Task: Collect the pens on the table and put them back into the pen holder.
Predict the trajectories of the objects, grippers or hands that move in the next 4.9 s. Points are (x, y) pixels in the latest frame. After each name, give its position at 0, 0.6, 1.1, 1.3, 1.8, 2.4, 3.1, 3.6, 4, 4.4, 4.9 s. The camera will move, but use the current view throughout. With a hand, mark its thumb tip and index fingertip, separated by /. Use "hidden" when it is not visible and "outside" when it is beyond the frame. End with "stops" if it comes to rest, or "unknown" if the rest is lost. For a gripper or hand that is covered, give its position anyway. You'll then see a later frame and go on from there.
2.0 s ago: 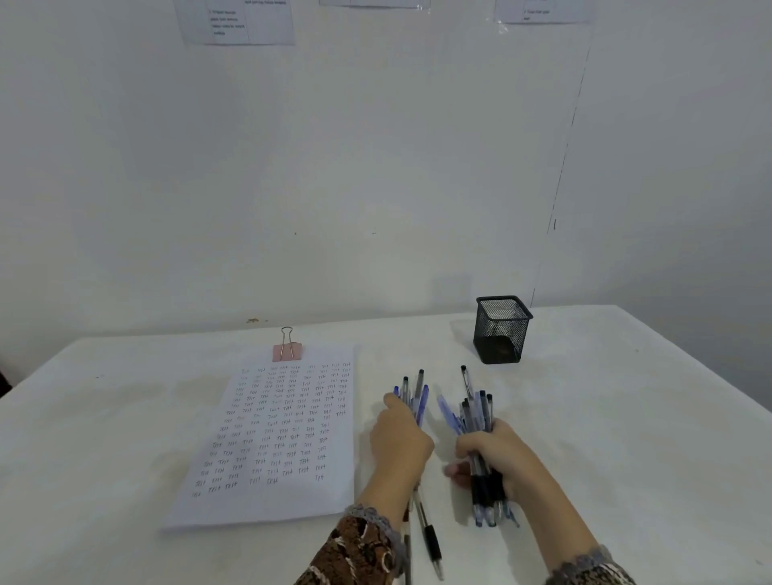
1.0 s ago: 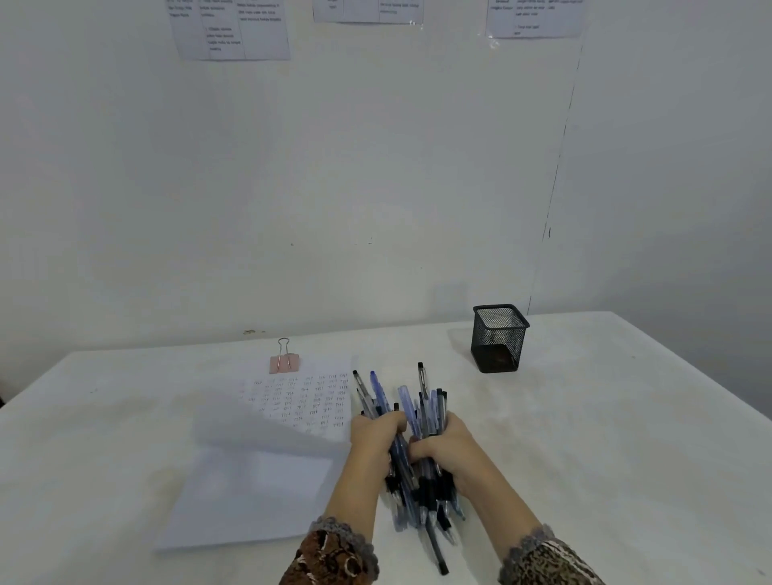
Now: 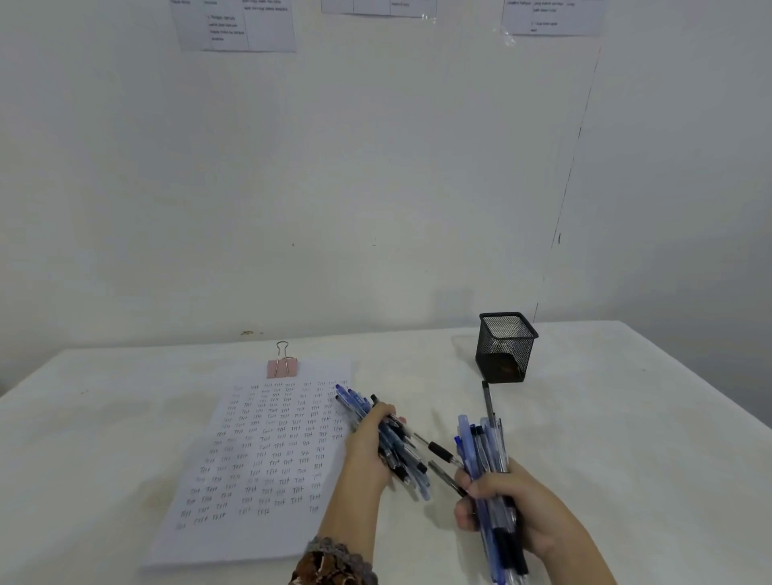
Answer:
bunch of blue and black pens: (492, 495) (495, 416) (470, 422) (479, 413) (534, 314) (521, 289) (510, 301) (508, 321) (508, 321) (477, 321) (438, 349)
bunch of blue and black pens: (386, 439) (397, 413) (418, 411) (420, 410) (435, 374) (457, 342) (466, 338) (467, 341) (470, 342) (436, 341) (392, 371)
black mesh pen holder: (504, 347) (504, 347) (504, 347) (504, 347) (504, 347) (504, 347) (504, 347) (504, 347) (509, 348) (477, 347) (439, 376)
left hand: (400, 411)/(397, 418) (419, 402)/(400, 386) (439, 417)/(417, 373) (443, 420)/(430, 392) (459, 379)/(442, 360) (478, 348)/(461, 327) (487, 342)/(470, 323) (486, 344)/(470, 326) (490, 348)/(477, 330) (457, 347)/(442, 328) (415, 374)/(400, 357)
right hand: (473, 513)/(451, 471) (461, 414)/(469, 404) (444, 423)/(445, 421) (451, 411)/(458, 408) (508, 310)/(517, 309) (500, 296)/(509, 287) (494, 299)/(505, 283) (515, 289)/(503, 284) (533, 310)/(509, 312) (498, 307)/(476, 307) (456, 336)/(434, 339)

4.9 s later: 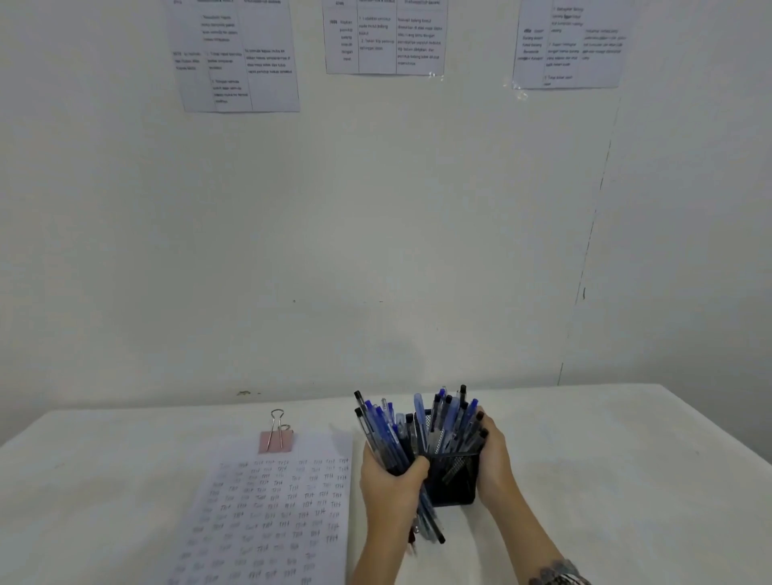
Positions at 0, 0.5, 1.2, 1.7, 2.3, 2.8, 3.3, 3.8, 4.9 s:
bunch of blue and black pens: (397, 458) (402, 348) (445, 396) (449, 409) (449, 414) (453, 420) (452, 424) (454, 428) (447, 435)
left hand: (424, 463)/(406, 441) (430, 357)/(415, 338) (473, 402)/(447, 361) (474, 401)/(436, 359) (453, 384)/(451, 369) (424, 371)/(445, 367) (447, 383)/(453, 362) (437, 395)/(452, 378) (430, 402)/(432, 381)
right hand: (472, 413)/(446, 415) (462, 413)/(434, 407) (475, 409)/(449, 401) (473, 399)/(461, 386) (465, 394)/(457, 397) (457, 394)/(466, 382) (460, 396)/(468, 408) (452, 382)/(440, 378) (444, 394)/(428, 377)

